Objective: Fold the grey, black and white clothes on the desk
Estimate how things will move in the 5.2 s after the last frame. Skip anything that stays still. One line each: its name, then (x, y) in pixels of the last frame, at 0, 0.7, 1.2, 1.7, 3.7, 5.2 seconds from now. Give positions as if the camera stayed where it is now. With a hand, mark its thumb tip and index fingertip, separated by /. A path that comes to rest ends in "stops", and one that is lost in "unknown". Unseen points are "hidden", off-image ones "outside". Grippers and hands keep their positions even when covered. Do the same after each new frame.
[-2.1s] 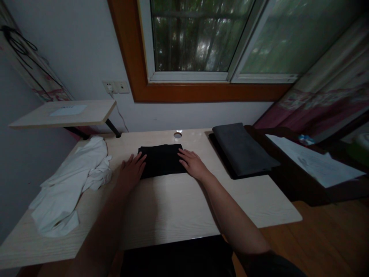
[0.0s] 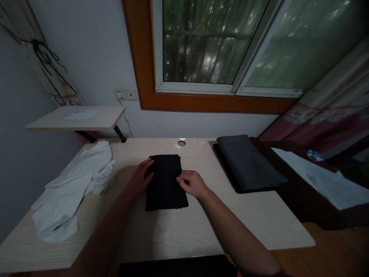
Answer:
folded black garment: (166, 182) (167, 180) (167, 180) (167, 180) (169, 181) (242, 152)
left hand: (152, 172)/(153, 161) (155, 174)/(155, 164) (153, 173)/(157, 164) (154, 174)/(156, 164) (163, 161)/(152, 151) (161, 163)/(161, 158)
right hand: (177, 179)/(178, 185) (179, 169)/(179, 160) (173, 176)/(169, 165) (176, 175)/(173, 163) (179, 175)/(175, 161) (244, 140)/(241, 135)

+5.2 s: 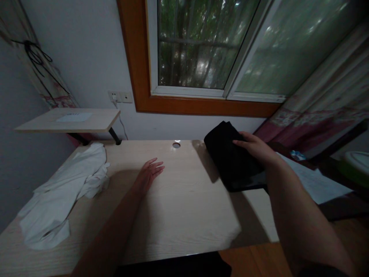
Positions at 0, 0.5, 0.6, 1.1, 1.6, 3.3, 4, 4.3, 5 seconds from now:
folded black garment: (232, 152) (238, 157) stops
white shirt: (61, 191) (61, 191) (61, 191) (61, 191) (61, 191) (75, 172) (119, 162) (170, 185) (170, 185)
left hand: (156, 164)/(156, 159) (158, 165)/(158, 161) (158, 165)/(158, 161) (158, 165)/(160, 163) (159, 166)/(161, 164) (78, 175)/(70, 174) (114, 163)/(97, 168) (165, 176)/(164, 174) (151, 181)/(156, 172)
right hand: (233, 141)/(230, 137) (244, 149)/(245, 144) (242, 151)/(245, 147) (233, 147)/(233, 139) (213, 150)/(213, 142) (191, 173)/(186, 167) (191, 175)/(186, 168) (190, 179)/(185, 172) (204, 166)/(202, 159)

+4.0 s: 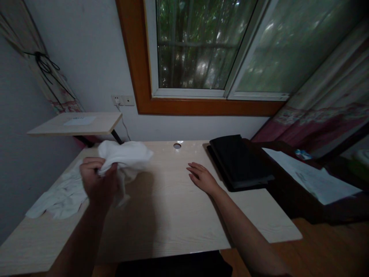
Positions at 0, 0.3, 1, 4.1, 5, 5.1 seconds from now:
white shirt: (120, 162) (169, 184) (170, 184) (163, 178) (160, 168) (160, 162)
left hand: (115, 164)/(99, 167) (165, 176)/(164, 174) (152, 181)/(157, 173) (107, 169)/(100, 166) (117, 167)/(111, 161) unknown
right hand: (191, 175)/(186, 168) (190, 179)/(185, 172) (204, 166)/(201, 159) (221, 154)/(222, 151) (172, 193)/(170, 191) (186, 172)/(187, 169)

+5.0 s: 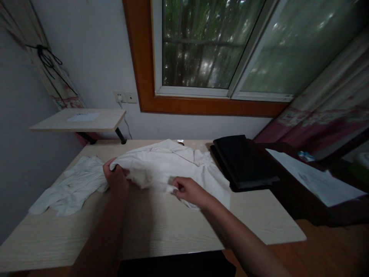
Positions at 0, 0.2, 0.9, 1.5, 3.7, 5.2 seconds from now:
white shirt: (166, 167) (166, 161) (171, 159) (173, 160) (162, 189) (156, 206)
right hand: (176, 192)/(175, 190) (191, 171)/(192, 169) (202, 161)/(203, 157) (197, 166)/(196, 163) (201, 157)/(200, 157) (203, 175)/(203, 163)

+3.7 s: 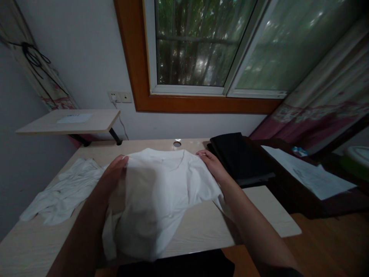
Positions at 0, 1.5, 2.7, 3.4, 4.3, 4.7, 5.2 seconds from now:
white shirt: (160, 191) (153, 208) (155, 174) (152, 167) (156, 164) (154, 162) (160, 166)
left hand: (130, 159)/(133, 164) (128, 181)/(130, 167) (157, 193)/(159, 185) (152, 189)/(161, 183) (141, 160)/(140, 156) (167, 182)/(175, 175) (158, 168)/(162, 166)
right hand: (198, 156)/(197, 157) (200, 174)/(200, 162) (191, 177)/(188, 176) (191, 174)/(186, 171) (192, 152)/(190, 154) (191, 156)/(189, 157) (195, 160)/(191, 161)

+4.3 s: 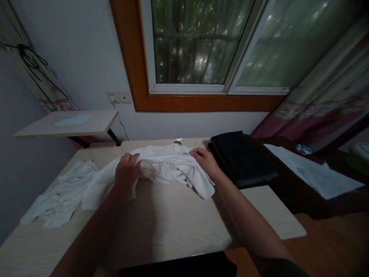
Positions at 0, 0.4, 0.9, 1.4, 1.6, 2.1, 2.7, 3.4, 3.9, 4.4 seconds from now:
white shirt: (156, 165) (154, 163) (160, 167) (153, 194) (153, 198) (154, 195) stops
left hand: (140, 162)/(139, 157) (167, 183)/(175, 176) (158, 169)/(161, 167) (129, 195)/(138, 200) (148, 171)/(152, 171) (142, 172)/(145, 165) (141, 170)/(144, 162) (139, 170)/(142, 162) (138, 171)/(141, 163) unknown
right hand: (192, 153)/(190, 154) (191, 157)/(189, 157) (195, 161)/(192, 161) (195, 161)/(191, 161) (195, 160)/(192, 160) (198, 155)/(196, 157) (184, 161)/(181, 158) (181, 172)/(181, 161) (191, 165)/(193, 157) (182, 175)/(181, 165)

